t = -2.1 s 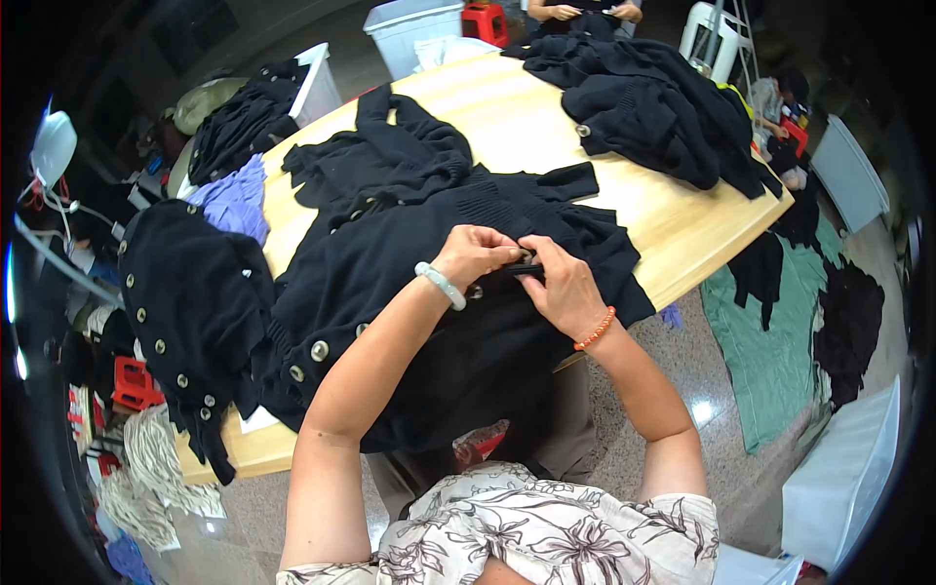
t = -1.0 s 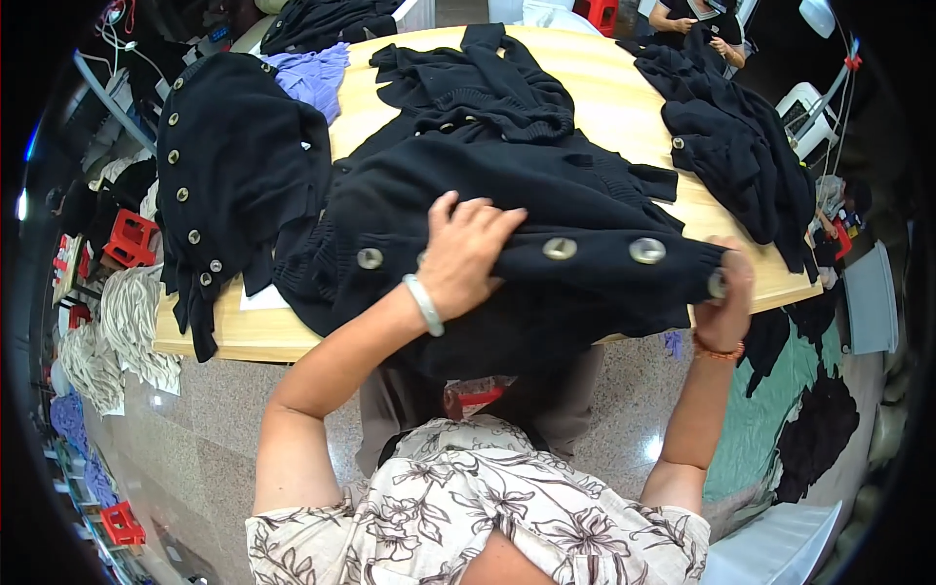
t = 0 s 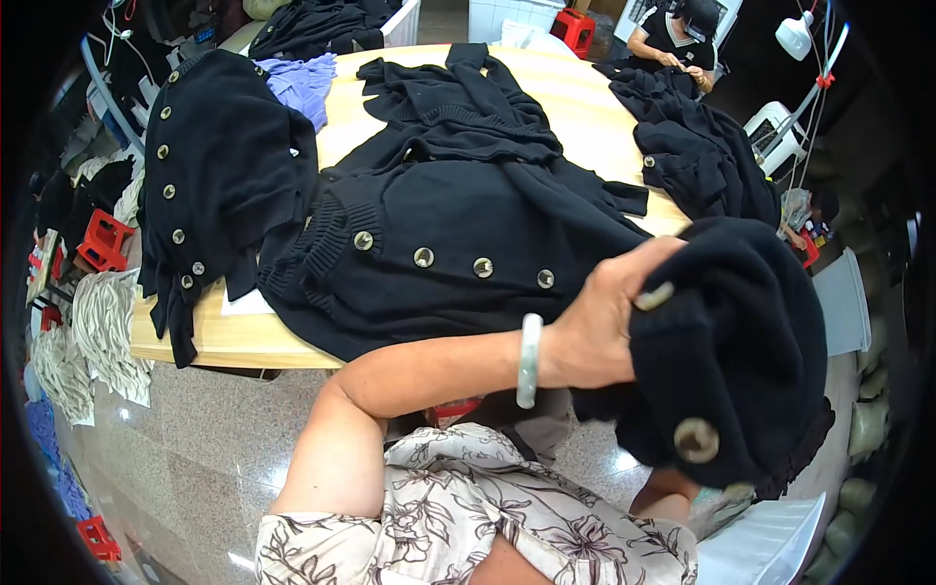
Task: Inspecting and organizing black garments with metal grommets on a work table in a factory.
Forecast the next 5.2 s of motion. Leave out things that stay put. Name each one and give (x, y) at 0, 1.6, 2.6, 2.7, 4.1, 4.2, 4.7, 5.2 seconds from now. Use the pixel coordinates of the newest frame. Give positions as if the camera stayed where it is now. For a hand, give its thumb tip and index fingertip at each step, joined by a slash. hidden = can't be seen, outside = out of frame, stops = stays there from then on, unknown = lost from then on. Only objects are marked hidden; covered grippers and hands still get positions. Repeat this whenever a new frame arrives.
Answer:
black buttoned cardigan: (717, 351) outside hidden hidden hidden hidden hidden hidden
black buttoned cardigan: (461, 256) (461, 256) (461, 256) (461, 256) (480, 251) (481, 250) (473, 234) (442, 254)
left hand: (699, 356)/(709, 267) (409, 246)/(385, 208) (387, 253)/(374, 215) (380, 257)/(370, 219) (350, 230)/(347, 202) (345, 232)/(342, 205) (320, 241)/(325, 234) (364, 213)/(361, 207)
right hand: (730, 403)/(718, 397) outside (520, 239)/(530, 187) (523, 240)/(533, 189) (583, 221)/(602, 206) (577, 227)/(593, 219) (616, 238)/(623, 233) (467, 206)/(464, 176)

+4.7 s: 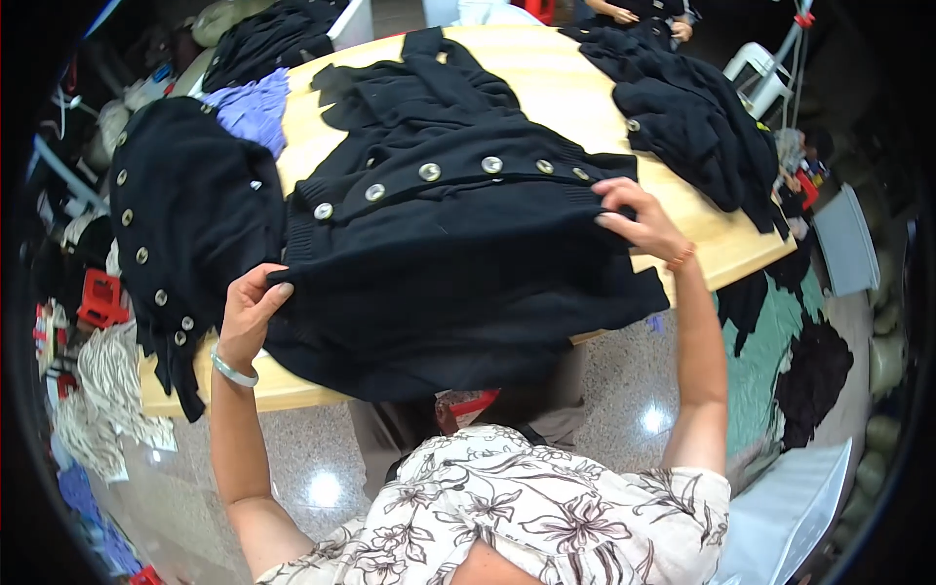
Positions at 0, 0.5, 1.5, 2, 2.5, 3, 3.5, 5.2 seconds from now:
black buttoned cardigan: (446, 249) (420, 270) (446, 246) (461, 254) (453, 253) (443, 249) (461, 253) (428, 285)
left hand: (291, 286)/(295, 276) (332, 242)/(328, 236) (336, 219)/(334, 214) (347, 260)/(351, 247) (329, 252)/(335, 243) (304, 238)/(309, 236) (376, 203)/(379, 187) (372, 239)/(379, 230)
right hand: (604, 221)/(611, 215) (436, 218)/(426, 185) (359, 265)/(362, 251) (358, 279)/(361, 249) (364, 257)/(355, 245) (368, 258)/(373, 248) (384, 255)/(395, 250) (404, 247)/(395, 234)

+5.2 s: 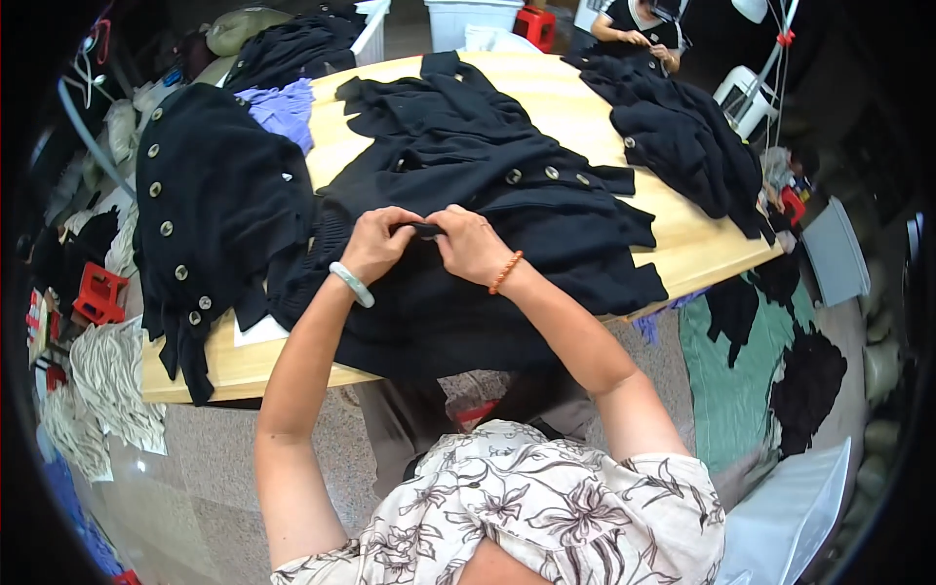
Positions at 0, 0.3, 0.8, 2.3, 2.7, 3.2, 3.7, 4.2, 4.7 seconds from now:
black buttoned cardigan: (461, 271) (462, 272) (477, 263) (482, 265) (483, 268) (483, 265) (487, 267) (489, 266) (494, 249)
left hand: (410, 226)/(416, 220) (411, 222)/(415, 219) (466, 204)/(471, 197) (454, 213)/(461, 206) (454, 211)/(460, 207) (457, 205)/(461, 203) (460, 212)/(466, 212) (460, 213)/(462, 212) (449, 194)/(439, 187)
right hand: (441, 235)/(432, 223) (435, 231)/(431, 224) (479, 221)/(481, 221) (487, 221)/(479, 210) (488, 219)/(477, 212) (493, 217)/(480, 207) (492, 226)/(489, 217) (490, 220)/(487, 212) (529, 217)/(529, 213)

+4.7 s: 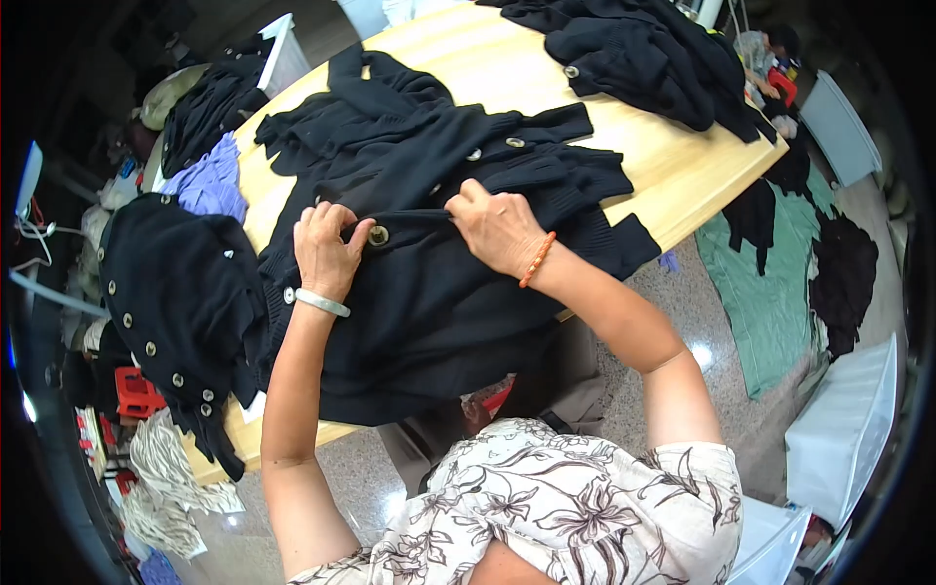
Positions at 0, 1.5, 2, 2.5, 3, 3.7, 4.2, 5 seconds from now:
black buttoned cardigan: (431, 263) (415, 273) (436, 275) (448, 265) (436, 266) (441, 272) (456, 270) (450, 266)
left hand: (365, 222)/(350, 221) (446, 224)/(456, 212) (433, 224)/(432, 215) (478, 180)/(485, 172) (501, 192)/(496, 195) (491, 214)/(497, 207) (492, 222)/(479, 211) (552, 206)/(544, 204)
right hand: (459, 214)/(458, 208) (477, 227)/(464, 214) (465, 233)/(462, 225) (500, 216)/(501, 208) (507, 214)/(515, 192) (521, 222)/(512, 210) (524, 238)/(532, 227) (565, 228)/(566, 221)

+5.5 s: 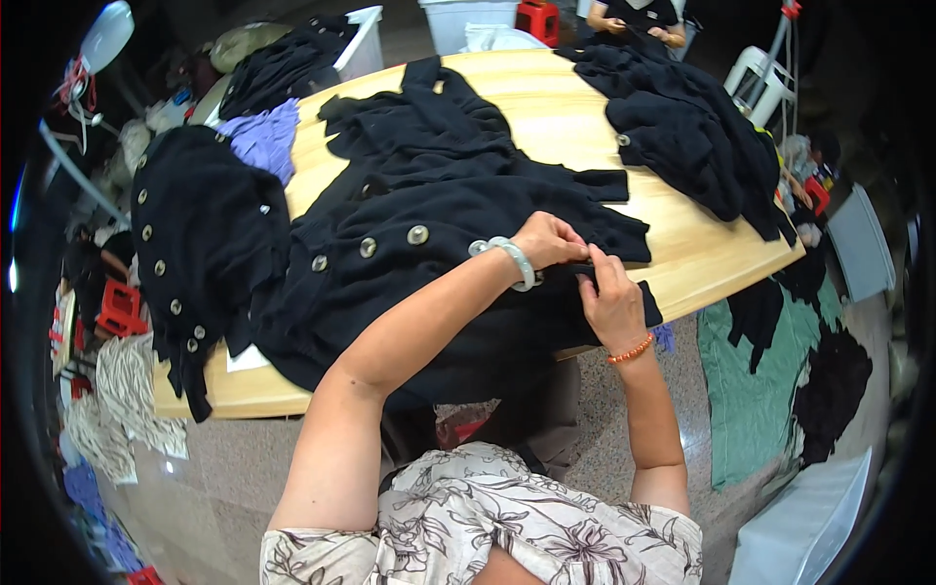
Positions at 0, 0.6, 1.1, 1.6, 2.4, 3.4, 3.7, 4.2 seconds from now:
black buttoned cardigan: (453, 285) (442, 290) (464, 292) (454, 289) (482, 285) (575, 195) (619, 261) (502, 259)
crumpled black cardigan: (420, 129) (420, 129) (420, 129) (420, 129) (420, 129) (420, 129) (451, 141) (461, 130)
left hand: (588, 251)/(582, 252) (586, 254)/(583, 256) (565, 245)/(570, 252) (564, 282)/(566, 275) (512, 304)/(537, 249) (417, 187)/(397, 147) (424, 198)/(415, 199) (389, 76)/(398, 74)
right hand: (583, 278)/(593, 244) (586, 281)/(586, 251) (566, 271)/(578, 250) (585, 291)/(579, 271) (675, 303)/(664, 284) (696, 178)/(681, 157) (715, 264)/(708, 227) (546, 289)/(554, 254)

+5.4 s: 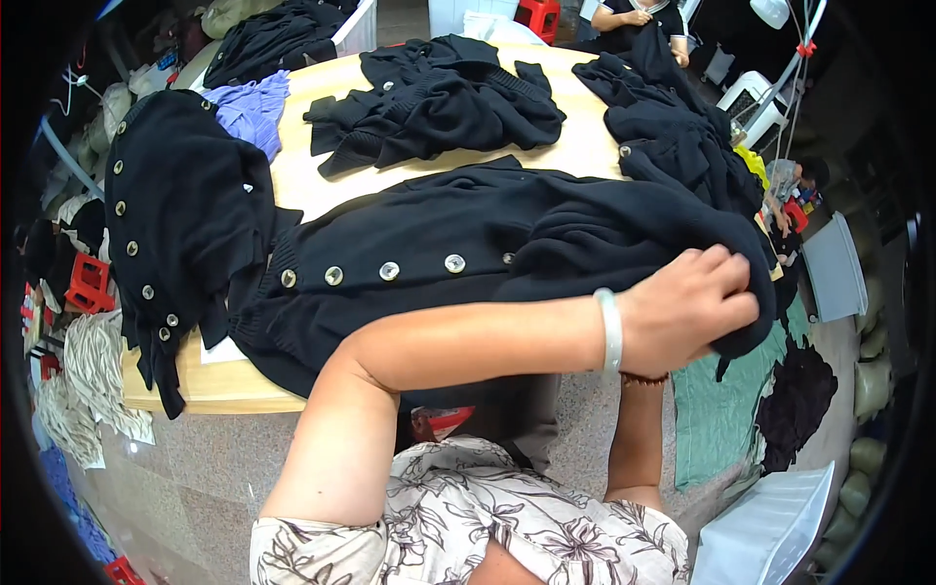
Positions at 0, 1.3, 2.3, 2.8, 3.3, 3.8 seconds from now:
black buttoned cardigan: (636, 249) (553, 251) (735, 411) outside hidden hidden
left hand: (707, 334)/(748, 310) (611, 130)/(600, 70) (403, 274)/(375, 227) (425, 276)/(394, 229) (422, 276)/(389, 230) (331, 309)/(327, 276)
right hand: (701, 319)/(719, 296) (641, 337)/(590, 273) (763, 389)/(774, 368) outside (481, 264)/(475, 210) (537, 285)/(532, 247)

